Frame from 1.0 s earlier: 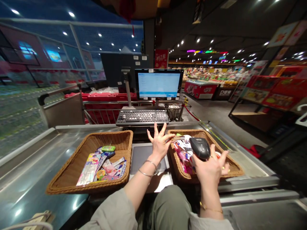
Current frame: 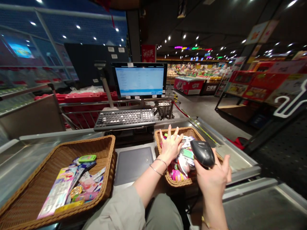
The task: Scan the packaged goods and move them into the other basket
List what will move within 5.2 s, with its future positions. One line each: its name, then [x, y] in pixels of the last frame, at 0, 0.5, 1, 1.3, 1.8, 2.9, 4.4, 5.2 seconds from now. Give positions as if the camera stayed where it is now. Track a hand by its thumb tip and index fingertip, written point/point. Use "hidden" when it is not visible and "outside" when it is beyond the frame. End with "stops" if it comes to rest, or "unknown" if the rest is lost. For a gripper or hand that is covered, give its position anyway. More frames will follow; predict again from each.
black barcode scanner: [203, 153] [189, 151] [153, 146] [134, 143] [133, 147] [134, 149] [127, 152] [124, 155]
green gum container: [87, 158] [87, 158] [87, 158] [87, 158] [87, 158] hidden [113, 142] [117, 142]
left hand: [183, 143]/[184, 135] [168, 145]/[164, 132] [136, 152]/[132, 141] [111, 154]/[109, 146] [88, 161]/[89, 152] [97, 162]/[97, 166] [102, 146]/[107, 141] [106, 147]/[111, 141]
right hand: [196, 157]/[211, 150] [182, 155]/[199, 146] [147, 153]/[160, 139] [130, 150]/[141, 138] [130, 153]/[138, 144] [131, 156]/[139, 145] [126, 160]/[129, 155] [124, 161]/[126, 156]

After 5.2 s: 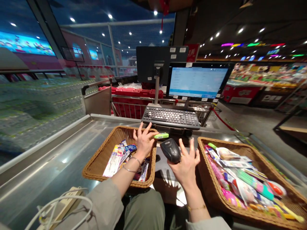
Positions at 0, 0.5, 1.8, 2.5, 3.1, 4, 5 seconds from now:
black barcode scanner: [171, 150] [170, 151] [171, 151] [195, 156] [234, 167] [276, 186] [221, 160]
green gum container: [162, 135] [161, 136] [161, 136] [177, 139] [216, 149] [231, 181] hidden
left hand: [152, 137]/[158, 134] [152, 138]/[157, 134] [152, 138]/[157, 133] [168, 139]/[173, 136] [204, 149]/[209, 145] [229, 180]/[227, 175] [190, 156]/[188, 137]
right hand: [171, 156]/[172, 151] [171, 157]/[171, 151] [173, 157]/[175, 150] [195, 163]/[197, 159] [227, 169]/[243, 164] [265, 186]/outside [215, 163]/[226, 157]

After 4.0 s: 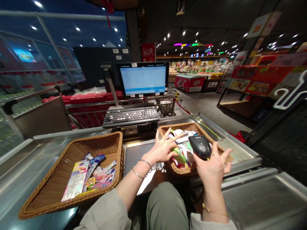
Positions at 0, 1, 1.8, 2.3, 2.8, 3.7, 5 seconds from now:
black barcode scanner: [200, 146] [167, 141] [134, 144] [134, 148] stops
green gum container: [178, 155] hidden [175, 160] stops
pink and white candy pack: [100, 174] [100, 174] hidden hidden hidden [104, 162] [109, 155]
left hand: [178, 154]/[177, 151] [150, 146]/[145, 131] [107, 154]/[109, 147] [98, 175]/[101, 170] [105, 175]/[108, 176] [103, 166]/[106, 157] [99, 157]/[102, 155]
right hand: [194, 149]/[214, 142] [163, 146]/[172, 137] [133, 150]/[136, 146] [133, 153]/[136, 149] [133, 153]/[137, 149] [135, 153]/[137, 150] [137, 153]/[138, 149]

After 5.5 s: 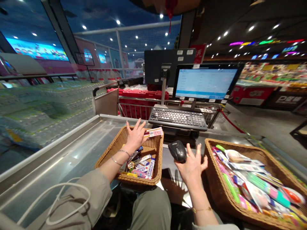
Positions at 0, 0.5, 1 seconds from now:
pink and white candy pack: [155, 132] [172, 134] [176, 134]
left hand: [147, 136]/[148, 132] [162, 138]/[163, 133] [167, 138]/[169, 133]

